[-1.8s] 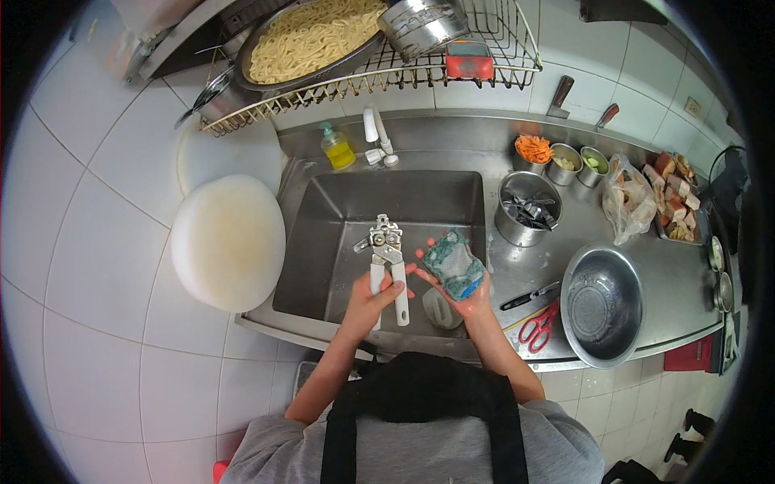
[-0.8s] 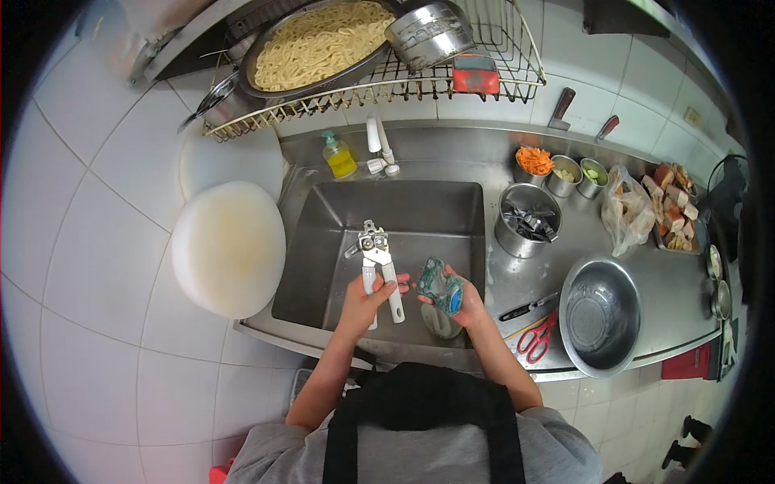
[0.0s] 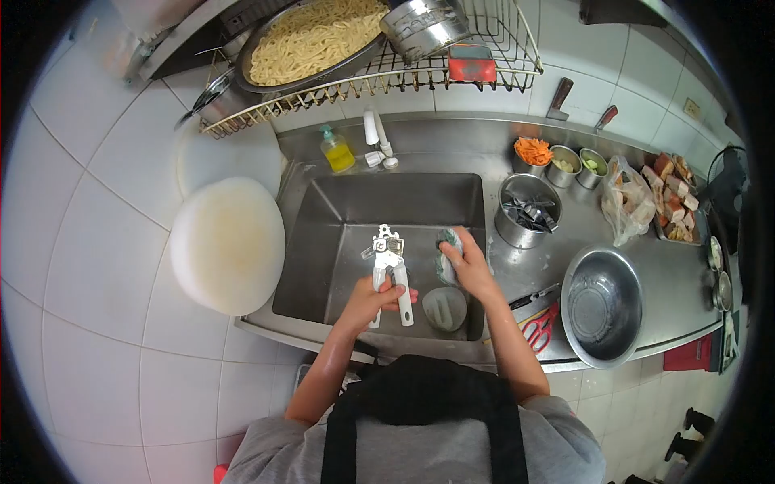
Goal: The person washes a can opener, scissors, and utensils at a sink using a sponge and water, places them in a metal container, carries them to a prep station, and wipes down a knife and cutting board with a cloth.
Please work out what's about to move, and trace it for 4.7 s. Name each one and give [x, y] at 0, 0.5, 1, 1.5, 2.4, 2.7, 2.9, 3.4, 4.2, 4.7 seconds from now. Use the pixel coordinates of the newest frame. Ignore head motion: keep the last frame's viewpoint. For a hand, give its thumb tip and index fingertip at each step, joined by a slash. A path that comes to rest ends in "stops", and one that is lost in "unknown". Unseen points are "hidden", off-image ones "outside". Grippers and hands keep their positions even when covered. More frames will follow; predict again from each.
white-handled can opener: [389, 263] [405, 268] [407, 261] [427, 252] [398, 198] [398, 203] [395, 206] [395, 204] stops
green and blue sponge: [449, 255] [430, 247] [442, 262] [441, 278] [438, 304] stops
left hand: [402, 288]/[390, 292] [414, 295]/[397, 301] [414, 287]/[404, 289] [428, 281]/[423, 272] [377, 155]/[373, 162] [368, 155]/[382, 168] [381, 174]/[400, 185] [388, 187]/[393, 185] [395, 201]/[393, 198] [392, 196]/[391, 205]
right hand: [441, 248]/[442, 236] [426, 224]/[418, 227] [439, 232]/[437, 236] [415, 244]/[410, 246] [393, 192]/[396, 198] [397, 196]/[397, 200] [392, 198]/[392, 204] [372, 161]/[377, 167] [389, 166]/[389, 174] [373, 152]/[373, 161]

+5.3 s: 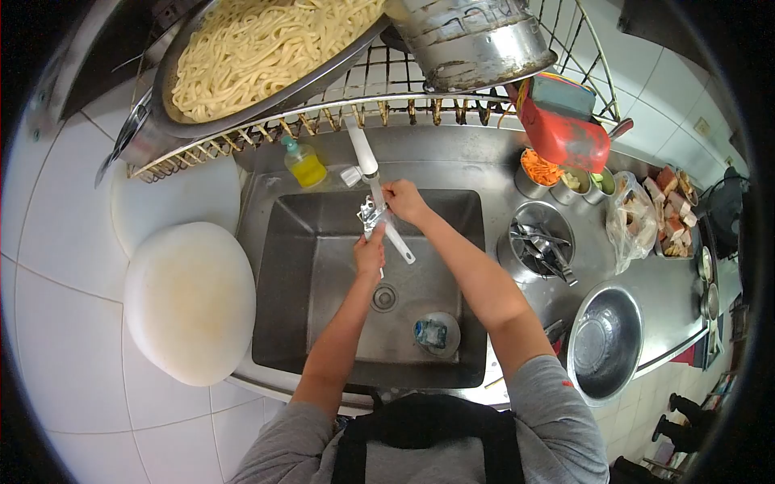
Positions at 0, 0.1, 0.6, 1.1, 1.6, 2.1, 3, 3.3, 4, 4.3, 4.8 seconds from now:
white-handled can opener: [378, 227] [379, 229] [381, 227] [386, 235] [389, 229] [382, 231] [532, 234] [533, 239] [529, 250] stops
black-handled peeler: [546, 332] [546, 332] [546, 332] [546, 332] [546, 332] [546, 332] [546, 332] [505, 306] [387, 233] [384, 237] [393, 219]
left hand: [381, 223]/[376, 239] [382, 222]/[377, 239] [381, 228]/[385, 229] [384, 230]/[388, 239] [382, 220]/[387, 216] [381, 228]/[382, 224] [527, 356]/[530, 338] [519, 331]/[521, 323] [375, 235]/[390, 253] [376, 216]/[384, 216] [364, 192]/[366, 187]
right hand: [377, 204]/[373, 202] [380, 205]/[373, 205] [381, 205]/[379, 207] [363, 189]/[358, 197] [377, 215]/[382, 197] [369, 225]/[378, 193] [524, 263]/[548, 243] [527, 253]/[540, 233] [383, 213]/[384, 212] [364, 204]/[372, 206] [399, 232]/[400, 234]

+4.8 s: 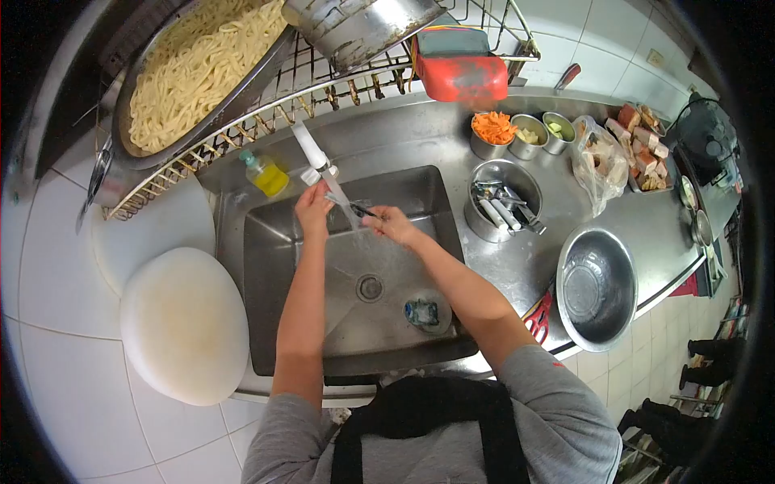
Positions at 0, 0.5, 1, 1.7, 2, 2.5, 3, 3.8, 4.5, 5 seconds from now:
black-handled peeler: [355, 207] [344, 229] [358, 225] [347, 207] [357, 199] [353, 226] hidden hidden hidden hidden
wooden chopstick: [500, 347] [500, 347] [500, 347] [500, 347] [500, 347] [500, 347] [500, 347] [500, 347] [433, 241] [346, 207]
left hand: [323, 188]/[324, 183] [344, 212]/[349, 210] [343, 190]/[348, 187] [304, 183]/[316, 184] [329, 211]/[333, 206] [364, 249]/[359, 241] [343, 220]/[344, 214] [454, 252]/[457, 251] [390, 203]/[403, 206] [336, 179]/[346, 182]
right hand: [363, 218]/[365, 220] [324, 201]/[336, 195] [335, 187]/[333, 187] [365, 214]/[357, 213] [369, 187]/[371, 185] [340, 189]/[336, 204] [332, 189]/[332, 198] [522, 285]/[519, 282] [401, 215]/[407, 213] [348, 228]/[344, 230]

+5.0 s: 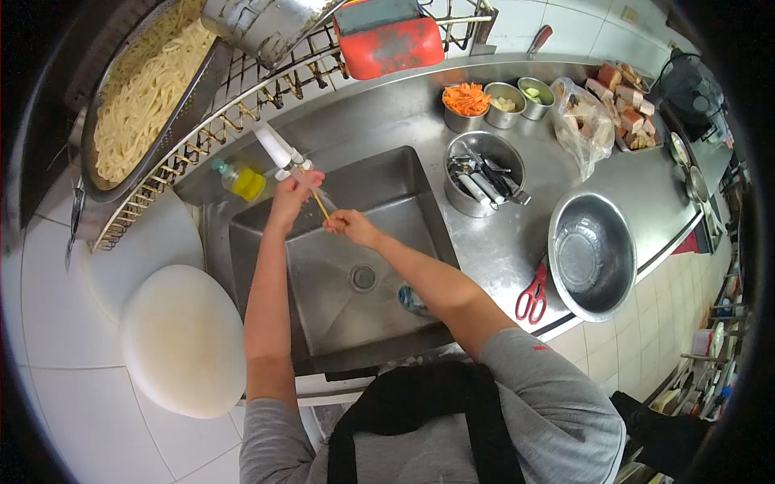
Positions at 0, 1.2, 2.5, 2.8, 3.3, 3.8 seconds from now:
wooden chopstick: [320, 202] hidden [455, 168] stops
red-handled scissors: [535, 290] [530, 288] [307, 203] [307, 211] [319, 200] [311, 202]
left hand: [306, 175]/[317, 176] [471, 144]/[480, 138] [288, 201]/[294, 198] [307, 199]/[299, 193] [325, 190]/[325, 186] [328, 220]/[329, 214]
right hand: [327, 222]/[324, 224] [506, 322]/[521, 290] [302, 171]/[303, 166] [287, 166]/[286, 158] [307, 176]/[308, 169] [303, 177]/[305, 167]

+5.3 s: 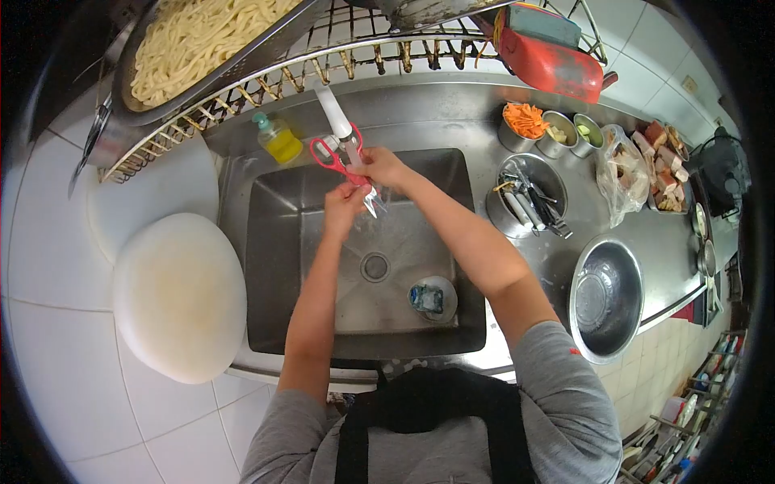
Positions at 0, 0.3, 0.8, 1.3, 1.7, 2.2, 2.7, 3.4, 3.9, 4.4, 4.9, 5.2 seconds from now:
white-handled can opener: [519, 206] [519, 206] [519, 206] [519, 206] [519, 206] [519, 206] [519, 206] [519, 206] [519, 206] [519, 206] [519, 206] [506, 216]
wooden chopstick: [505, 185] [505, 185] [505, 185] [505, 185] [505, 185] [505, 185] [505, 185] [505, 185] [505, 185] [505, 185] [505, 185] [485, 193]
red-handled scissors: [354, 175] [355, 179] [353, 174] [366, 193] [364, 186] [377, 179] [377, 176] [442, 226] [439, 275] [557, 183] [547, 196] [531, 210]
round metal utensil pot: [527, 196] [527, 196] [527, 196] [527, 196] [527, 196] [527, 196] [527, 196] [527, 196] [527, 196] [527, 196] [523, 196] [511, 207]
left hand: [367, 189]/[368, 184] [372, 197]/[372, 194] [366, 193]/[366, 193] [376, 218]/[380, 211] [359, 171]/[362, 169] [343, 147]/[340, 145] [324, 143]/[321, 137] [419, 255]/[427, 250] [413, 300]/[412, 303] [373, 320]/[362, 326] [369, 309]/[369, 310] [421, 310]/[424, 308]
right hand: [348, 171]/[349, 166] [353, 174]/[353, 169] [351, 167]/[348, 164] [363, 155]/[362, 156] [365, 153]/[364, 152] [380, 189]/[370, 195] [375, 196]/[366, 190] [441, 247]/[434, 228] [468, 260]/[463, 246] [566, 184]/[564, 180] [557, 200]/[545, 206] [546, 216]/[536, 220]

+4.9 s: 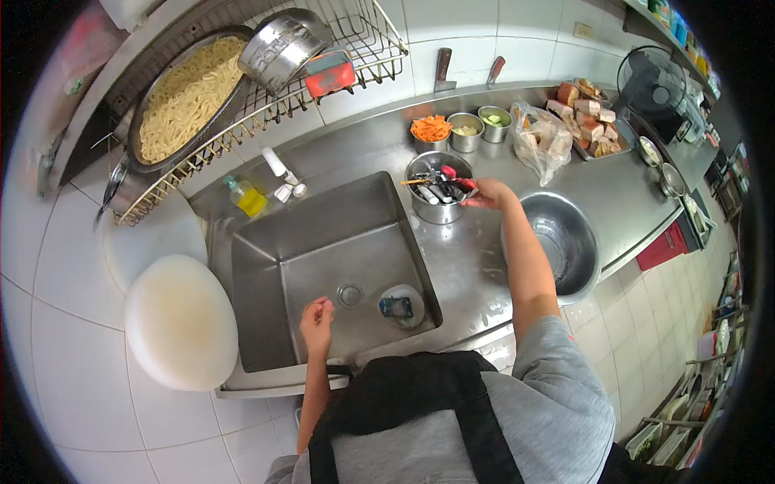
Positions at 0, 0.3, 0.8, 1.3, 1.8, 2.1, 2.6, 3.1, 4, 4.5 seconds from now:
white-handled can opener: [429, 191] [422, 204] [349, 313] [342, 329] [396, 323] [536, 364] [651, 336] [687, 303] [722, 272] [738, 257]
wooden chopstick: [415, 181] [403, 193] [325, 314] [316, 335] [369, 302] [519, 329] [639, 318] [681, 288] [718, 261] [735, 249]
red-handled scissors: [457, 178] [446, 194] [366, 284] [355, 298] [426, 300] [566, 343] [661, 328] [692, 308] [724, 275] [739, 260]
round metal utensil pot: [438, 186] [431, 199] [348, 286] [337, 298] [410, 288] [555, 332] [649, 320] [682, 298] [718, 271] [735, 257]
left hand: [326, 304]/[328, 306] [355, 284]/[361, 284] [337, 318]/[351, 325] [332, 338]/[348, 337] [387, 314]/[402, 315] [532, 342]/[534, 359] [643, 335]/[640, 346] [685, 300]/[679, 308] [721, 269]/[719, 274] [736, 256]/[735, 260]
right hand: [465, 178]/[458, 187] [460, 194]/[454, 201] [380, 275]/[377, 279] [373, 277]/[355, 280] [465, 349]/[453, 342] [510, 444]/[513, 444] [550, 419]/[548, 423] [615, 412]/[612, 413] [711, 318]/[708, 317] [696, 346]/[694, 348]

